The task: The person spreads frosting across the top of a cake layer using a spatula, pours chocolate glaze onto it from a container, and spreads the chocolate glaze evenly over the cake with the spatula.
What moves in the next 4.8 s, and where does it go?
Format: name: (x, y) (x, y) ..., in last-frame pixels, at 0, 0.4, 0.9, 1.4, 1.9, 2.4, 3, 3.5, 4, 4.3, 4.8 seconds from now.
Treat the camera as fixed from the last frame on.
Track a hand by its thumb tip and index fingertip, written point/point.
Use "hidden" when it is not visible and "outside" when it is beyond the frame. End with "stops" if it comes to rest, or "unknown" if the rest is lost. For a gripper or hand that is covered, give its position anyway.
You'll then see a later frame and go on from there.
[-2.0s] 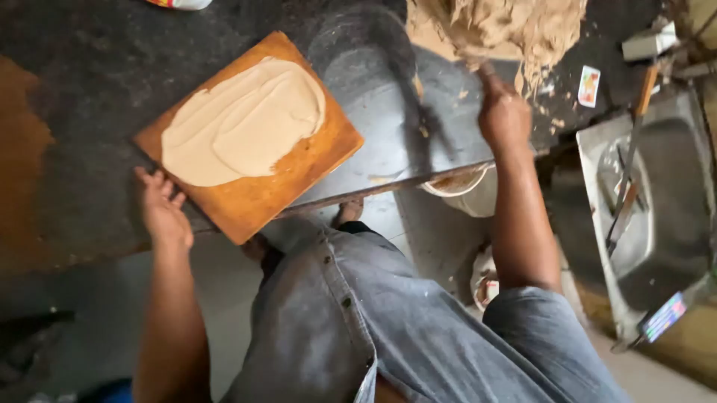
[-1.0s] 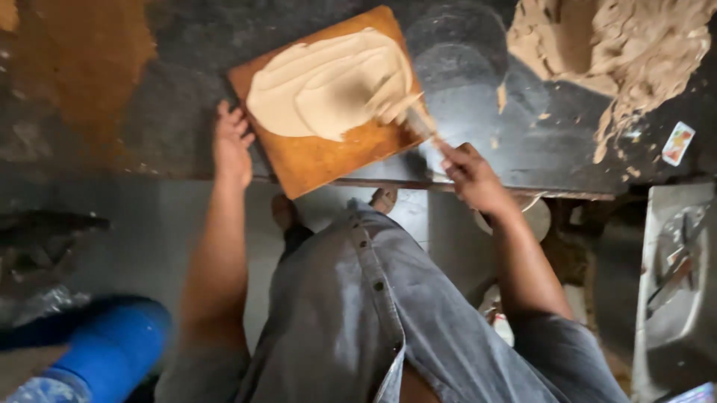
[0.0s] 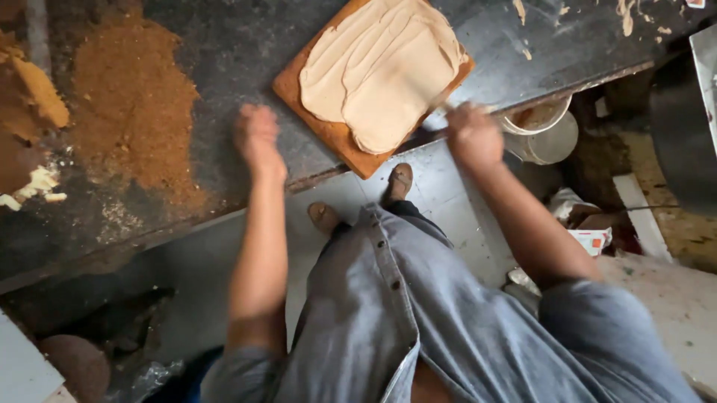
square cake layer with frosting: (373, 73) (379, 68) (408, 56) (408, 56) (408, 56) (396, 52) (411, 50) (411, 50) (411, 50) (409, 51) (396, 53)
long metal spatula with black handle: (431, 98) (504, 43) (498, 49) (478, 81) (458, 108) outside (474, 58) (421, 114) (460, 85) (530, 39) outside
left hand: (261, 114)/(259, 121) (275, 72)/(274, 62) (384, 157)/(393, 153) (353, 133)/(363, 129) (284, 36)/(280, 30) (315, 109)/(320, 116) (377, 134)/(378, 136) (359, 146)/(367, 145) (300, 105)/(307, 112) (309, 42)/(308, 39) (392, 143)/(390, 138)
right hand: (457, 123)/(453, 118) (465, 65)/(469, 59) (529, 84)/(524, 58) (495, 117)/(494, 102) (485, 139)/(480, 121) outside/(492, 2) (495, 89)/(492, 74) (453, 140)/(445, 122) (479, 120)/(482, 116) (502, 58)/(511, 51) outside

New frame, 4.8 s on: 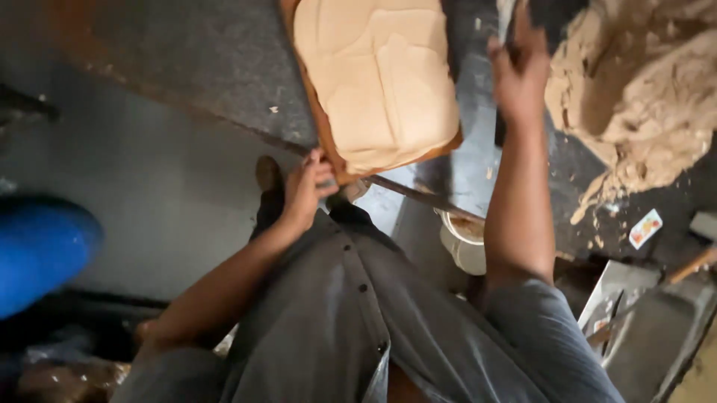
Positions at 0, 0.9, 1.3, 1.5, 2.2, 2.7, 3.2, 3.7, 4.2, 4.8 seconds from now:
square cake layer with frosting: (375, 76) (375, 88) (375, 88) (375, 88) (380, 76) (383, 88) stops
long metal spatula with black handle: (504, 28) (457, 135) (396, 155) (372, 160) (497, 127) (506, 119) (447, 137) (396, 137) (339, 146) (442, 140)
left hand: (312, 151)/(324, 146) (290, 141)/(313, 151) (273, 125)/(301, 135) (273, 118)/(300, 129) (267, 3)/outside (282, 125)/(301, 125) (285, 121)/(305, 122) (287, 131)/(306, 128) (291, 134)/(311, 140) (254, 85)/(273, 83)
right hand: (495, 49)/(518, 6) (456, 177)/(465, 155) (400, 197)/(410, 173) (377, 203)/(387, 178) (466, 135)/(474, 124) (498, 163)/(514, 146) (445, 177)/(455, 159) (398, 183)/(404, 161) (343, 195)/(348, 177) (426, 179)/(439, 167)

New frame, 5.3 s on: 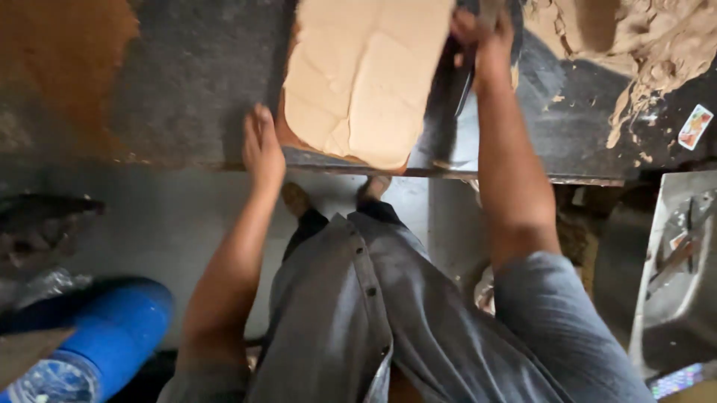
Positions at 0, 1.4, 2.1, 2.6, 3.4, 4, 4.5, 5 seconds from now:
square cake layer with frosting: (364, 69) (372, 85) (372, 85) (377, 75) (387, 93) stops
long metal spatula with black handle: (484, 28) (411, 139) (366, 169) (514, 113) (578, 91) (468, 190) (409, 169) (407, 162)
left hand: (265, 115)/(260, 108) (332, 158)/(344, 155) (323, 151)/(347, 159) (261, 7)/outside (284, 149)/(299, 139) (283, 137)/(299, 137) (298, 154)/(307, 135) (287, 144)/(304, 132)
right hand: (483, 17)/(483, 10) (416, 180)/(426, 153) (378, 204)/(382, 185) (476, 135)/(486, 123) (568, 123)/(570, 110) (475, 238)/(481, 217) (415, 212)/(422, 200) (405, 199)/(415, 185)

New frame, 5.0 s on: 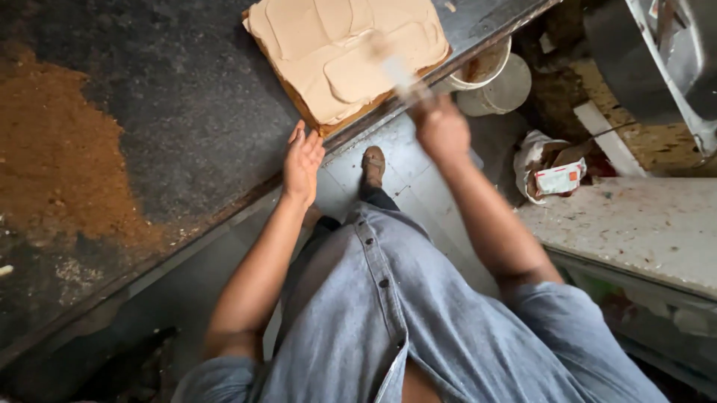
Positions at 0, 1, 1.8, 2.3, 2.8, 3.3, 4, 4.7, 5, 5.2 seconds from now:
square cake layer with frosting: (345, 47) (345, 47) (345, 47) (345, 47) (348, 26) (363, 9) stops
long metal spatula with black handle: (401, 78) (329, 109) (430, 44) (418, 76) (431, 11) (397, 64) outside outside outside (408, 73)
left hand: (297, 135)/(302, 123) (286, 133)/(303, 123) (289, 139)/(297, 133) (319, 149)/(328, 140) (236, 96)/(251, 66) (352, 113)/(364, 95) (354, 109)/(363, 94) (357, 108)/(363, 97) (357, 110)/(363, 98) (362, 125)/(367, 112)
right hand: (420, 109)/(420, 93) (351, 148)/(346, 121) (447, 83)/(445, 55) (457, 98)/(443, 73) (470, 35)/(456, 8) (435, 80)/(418, 61) outside outside outside (454, 51)/(429, 46)

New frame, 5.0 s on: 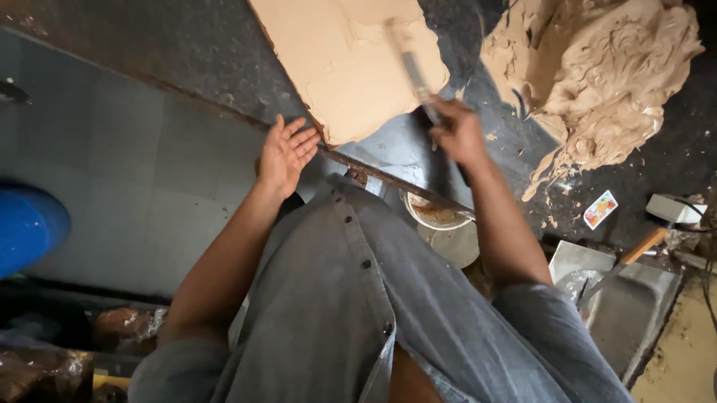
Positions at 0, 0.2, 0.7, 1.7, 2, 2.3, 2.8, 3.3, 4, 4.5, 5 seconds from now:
square cake layer with frosting: (353, 58) (353, 58) (353, 58) (353, 58) (337, 42) (353, 52) (349, 64) stops
long metal spatula with black handle: (414, 76) (337, 141) (590, 176) (429, 127) (461, 102) (484, 87) (461, 138) (422, 136) (317, 105) (401, 225) (439, 106)
left hand: (275, 118)/(304, 120) (273, 134)/(299, 133) (474, 225)/(455, 215) (322, 71)/(326, 60) outside (213, 32)/(229, 22) (232, 87)/(248, 67) (236, 87)/(255, 69) (272, 178)/(292, 172) (334, 220)/(334, 198) (364, 197)/(367, 169)
right hand: (436, 133)/(429, 97) (387, 169)/(371, 144) (537, 143)/(537, 140) (429, 124)/(449, 97) (425, 117)/(441, 107) (473, 88)/(490, 73) (438, 181)/(449, 185) (401, 184)/(411, 178) (297, 131)/(298, 114) (554, 252)/(569, 244) (377, 151)/(419, 125)

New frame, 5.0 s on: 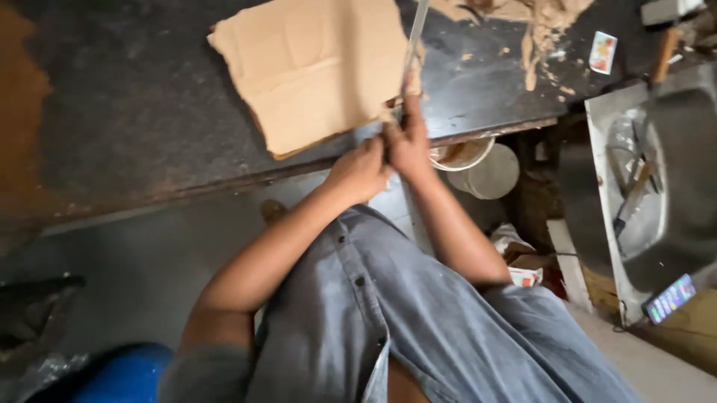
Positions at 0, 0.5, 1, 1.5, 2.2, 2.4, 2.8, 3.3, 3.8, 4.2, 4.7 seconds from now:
long metal spatula with black handle: (411, 56) (421, 74) (382, 75) (260, 172) (455, 143) (405, 86) (390, 27) (397, 40) (323, 65) (247, 117) (389, 72)
left hand: (397, 170)/(385, 147) (324, 178)/(322, 162) (320, 180)/(319, 168) (308, 210)/(314, 198) (401, 192)/(383, 189) (377, 165)/(367, 146) (369, 183)/(361, 158) (226, 154)/(202, 139) (233, 154)/(205, 135) (248, 183)/(223, 162) (378, 163)/(353, 158)
right hand: (384, 126)/(404, 83) (418, 123)/(428, 105) (390, 124)/(396, 108) (312, 202)/(298, 185) (501, 67)/(500, 62) (459, 87)/(457, 73) (404, 111)/(411, 85) (402, 103)/(413, 83) (348, 120)/(353, 102) (306, 154)/(297, 144) (380, 140)/(378, 134)

